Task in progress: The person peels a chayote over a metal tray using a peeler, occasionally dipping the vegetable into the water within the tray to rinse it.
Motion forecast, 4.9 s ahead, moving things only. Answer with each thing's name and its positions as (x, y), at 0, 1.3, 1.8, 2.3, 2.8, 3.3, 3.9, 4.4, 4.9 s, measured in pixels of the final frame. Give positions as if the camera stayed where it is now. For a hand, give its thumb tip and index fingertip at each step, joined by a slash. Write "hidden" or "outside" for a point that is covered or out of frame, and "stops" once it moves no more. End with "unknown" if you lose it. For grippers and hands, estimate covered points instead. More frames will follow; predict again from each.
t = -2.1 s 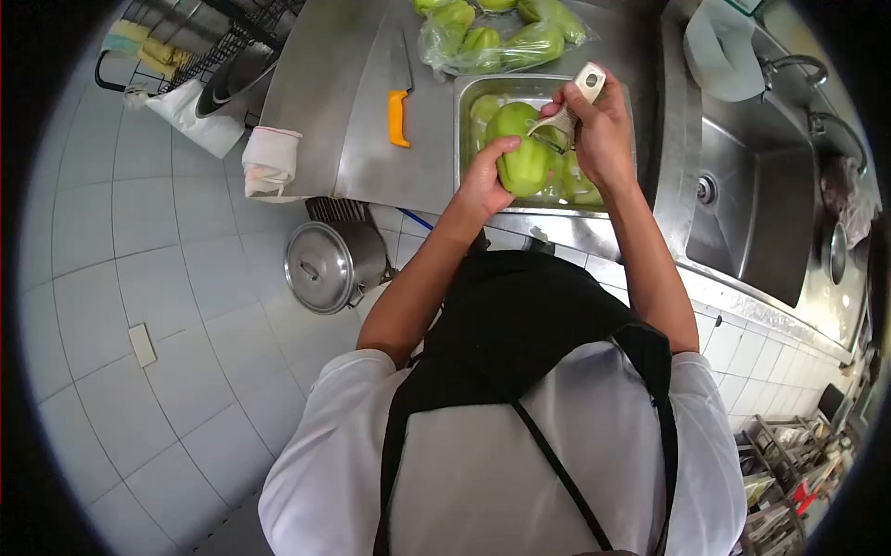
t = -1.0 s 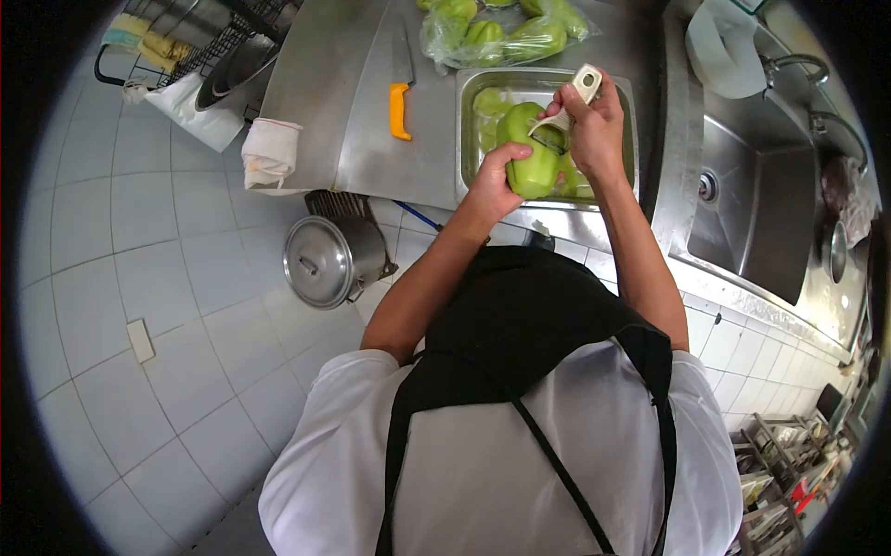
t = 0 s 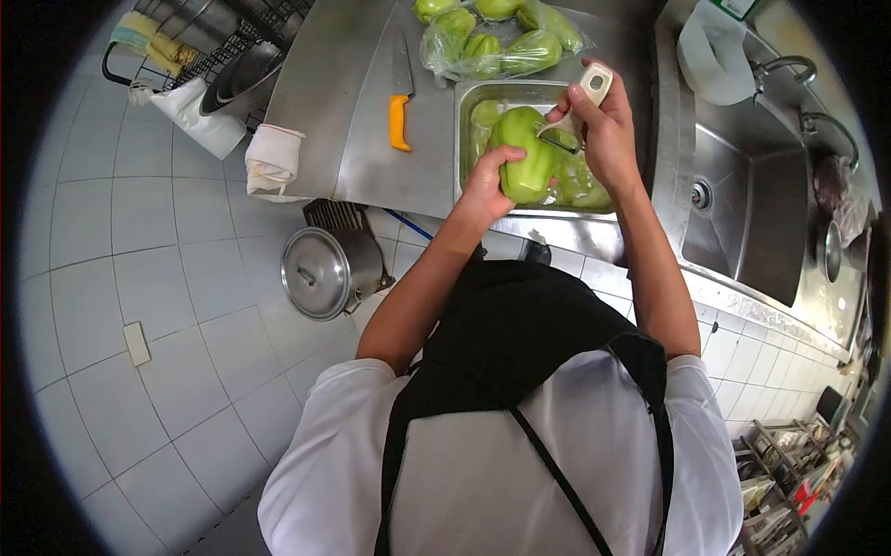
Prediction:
green chayote: (525, 154) (527, 172) (527, 157) (539, 160) (529, 163) (529, 171) (522, 160) (497, 146) (497, 146)
cream Y-shaped peeler: (578, 111) (584, 103) (568, 111) (564, 114) (588, 101) (568, 107) (606, 117) (608, 121) (616, 119)
left hand: (521, 153)/(533, 134) (514, 171)/(535, 155) (518, 155)/(536, 136) (528, 161)/(548, 141) (527, 171)/(529, 135) (531, 179)/(534, 147) (530, 144)/(501, 124) (538, 129)/(529, 128) (571, 165)/(567, 161)
right hand: (574, 84)/(580, 66) (573, 78)/(585, 79) (563, 79)/(561, 72) (550, 82)/(550, 79) (592, 62)/(591, 67) (568, 76)/(571, 79) (598, 100)/(608, 104) (605, 103)/(613, 103) (615, 98)/(618, 101)

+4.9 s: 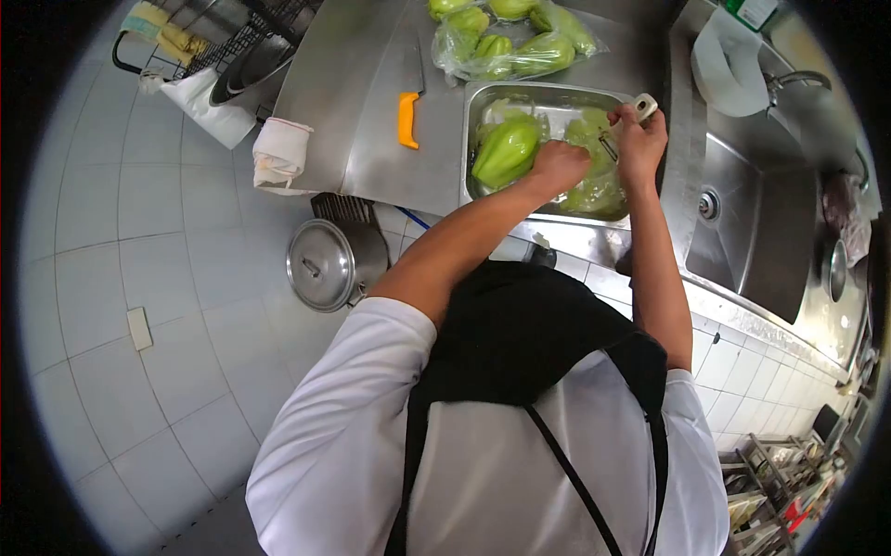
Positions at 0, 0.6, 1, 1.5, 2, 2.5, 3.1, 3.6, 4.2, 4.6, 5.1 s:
green chayote: (507, 150) (521, 140) (525, 142) (529, 146) (534, 148) (533, 154) (531, 164) (517, 164) (538, 179) (519, 173) (529, 170)
cream Y-shaped peeler: (625, 126) (614, 141) (598, 139) (585, 143) (569, 140) (565, 141) (568, 123) (591, 108) (588, 116) (606, 121) (565, 137)
left hand: (579, 170)/(575, 166) (529, 171)/(519, 116) (501, 109)/(526, 115) (506, 112)/(538, 118) (516, 115)/(545, 119) (521, 125)/(540, 128) (521, 134)/(547, 135) (496, 135)/(525, 136) (522, 145)/(547, 151) (502, 142)/(527, 144) (515, 144)/(538, 142)
right hand: (626, 105)/(628, 108) (619, 121)/(622, 119) (611, 115)/(605, 113) (598, 115)/(591, 117) (577, 111)/(577, 108) (571, 109)/(569, 109) (572, 94)/(573, 95) (584, 92)/(592, 88) (581, 96)/(588, 93) (606, 102)/(612, 103) (565, 102)/(570, 101)

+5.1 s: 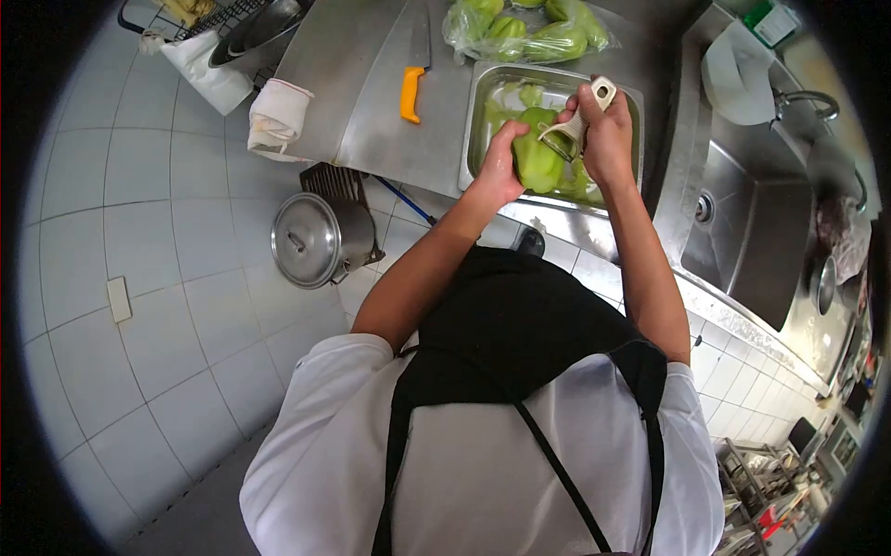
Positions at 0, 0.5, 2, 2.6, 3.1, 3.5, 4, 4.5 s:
green chayote: (537, 150) (542, 155) (543, 146) (531, 137) (531, 131) (532, 134) (528, 140) (516, 140)
cream Y-shaped peeler: (578, 121) (580, 102) (607, 101) (601, 112) (569, 127) (568, 130) (572, 118) (600, 95)
left hand: (524, 124)/(546, 125) (536, 153)/(535, 127) (537, 147)/(542, 119) (514, 115)/(540, 114) (508, 102)/(536, 104) (511, 106)/(539, 107) (510, 112)/(538, 110) (489, 113)/(522, 114)
right hand: (582, 87)/(586, 87) (581, 70)/(587, 71) (617, 67)/(618, 63) (610, 76)/(609, 71) (581, 91)/(578, 86) (581, 93)/(577, 92) (582, 79)/(583, 85) (590, 74)/(605, 72)

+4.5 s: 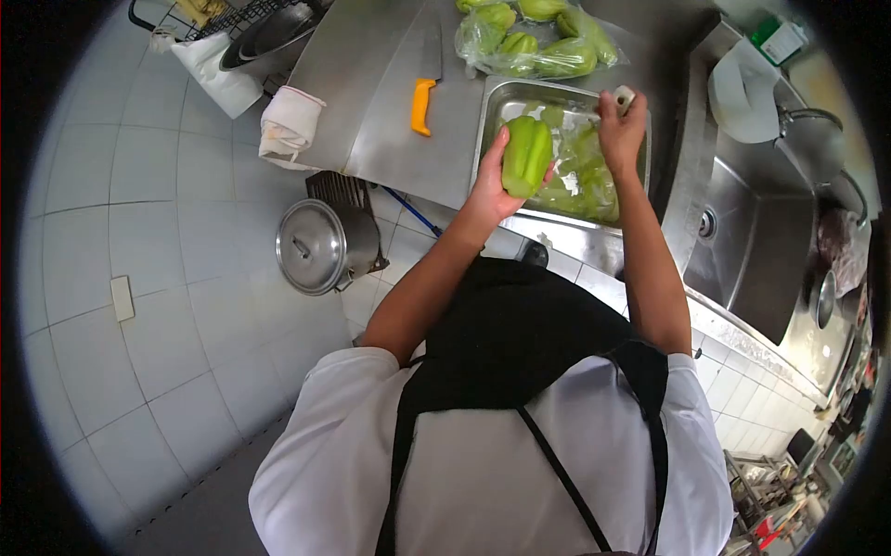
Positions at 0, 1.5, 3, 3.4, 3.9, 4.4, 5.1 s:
green chayote: (526, 157) (542, 161) (530, 156) (538, 161) (546, 169) (551, 137) (537, 141)
cream Y-shaped peeler: (610, 114) (573, 127) (596, 130) (596, 127) (588, 133) (607, 135) (594, 123)
left hand: (501, 130)/(533, 131) (524, 131)/(551, 131) (516, 130)/(537, 132) (537, 154)/(545, 138) (559, 167)/(549, 149) (564, 182)/(578, 135) (553, 172)/(523, 115)
right hand: (601, 93)/(615, 91) (574, 87)/(579, 91) (605, 86)/(600, 90) (605, 82)/(600, 86) (595, 93)/(595, 100) (620, 108)/(624, 112) (605, 95)/(607, 96)

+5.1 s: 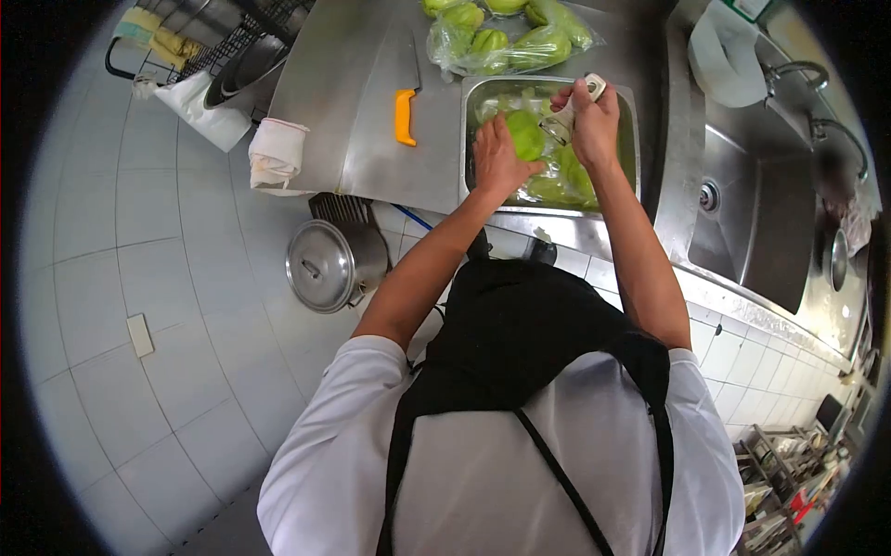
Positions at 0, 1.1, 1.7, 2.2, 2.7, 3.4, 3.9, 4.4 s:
green chayote: (519, 136) (534, 144) (536, 147) (537, 152) (525, 145) (526, 137) (523, 149) (529, 156)
cream Y-shaped peeler: (572, 110) (574, 124) (560, 140) (561, 144) (553, 122) (556, 109) (582, 98) (562, 98)
left hand: (540, 165)/(502, 113) (506, 114)/(546, 122) (512, 112)/(548, 115) (515, 113)/(550, 117) (501, 116)/(533, 117) (500, 111)/(535, 106) (486, 128)/(532, 123) (509, 136)/(536, 131)
right hand: (578, 80)/(581, 80) (588, 93)/(578, 97) (570, 97)/(566, 104) (568, 101)/(563, 108) (559, 76)/(559, 83) (567, 67)/(565, 76) (579, 82)/(594, 80) (573, 50)/(570, 54)

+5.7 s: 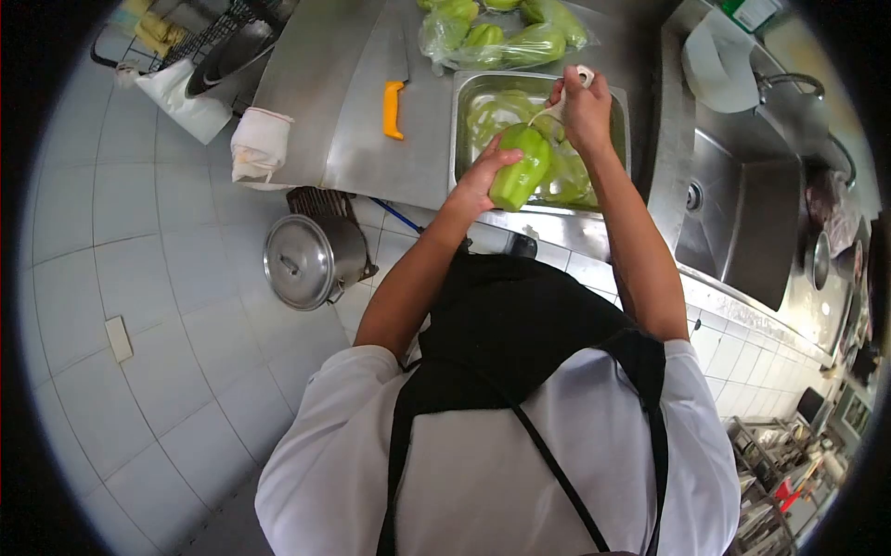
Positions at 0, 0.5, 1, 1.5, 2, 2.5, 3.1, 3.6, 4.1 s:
green chayote: (519, 167) (520, 146) (499, 135) (514, 139) (503, 132) (513, 133) (518, 131) (530, 142) (528, 143)
cream Y-shaped peeler: (562, 103) (590, 111) (591, 100) (611, 123) (591, 131) (587, 133) (572, 117) (557, 118) (575, 110)
left hand: (518, 154)/(521, 131) (541, 162)/(518, 111) (538, 140)/(535, 125) (533, 164)/(513, 111) (521, 166)/(511, 109) (527, 165)/(483, 101) (526, 159)/(493, 115) (537, 167)/(517, 135) (539, 170)/(505, 132)
right hand: (569, 68)/(569, 71) (584, 95)/(597, 89) (596, 70)/(596, 72) (607, 105)/(613, 100) (588, 107)/(592, 102) (586, 108)/(591, 102) (582, 89)/(581, 90) (567, 84)/(570, 88) (585, 78)/(591, 83)

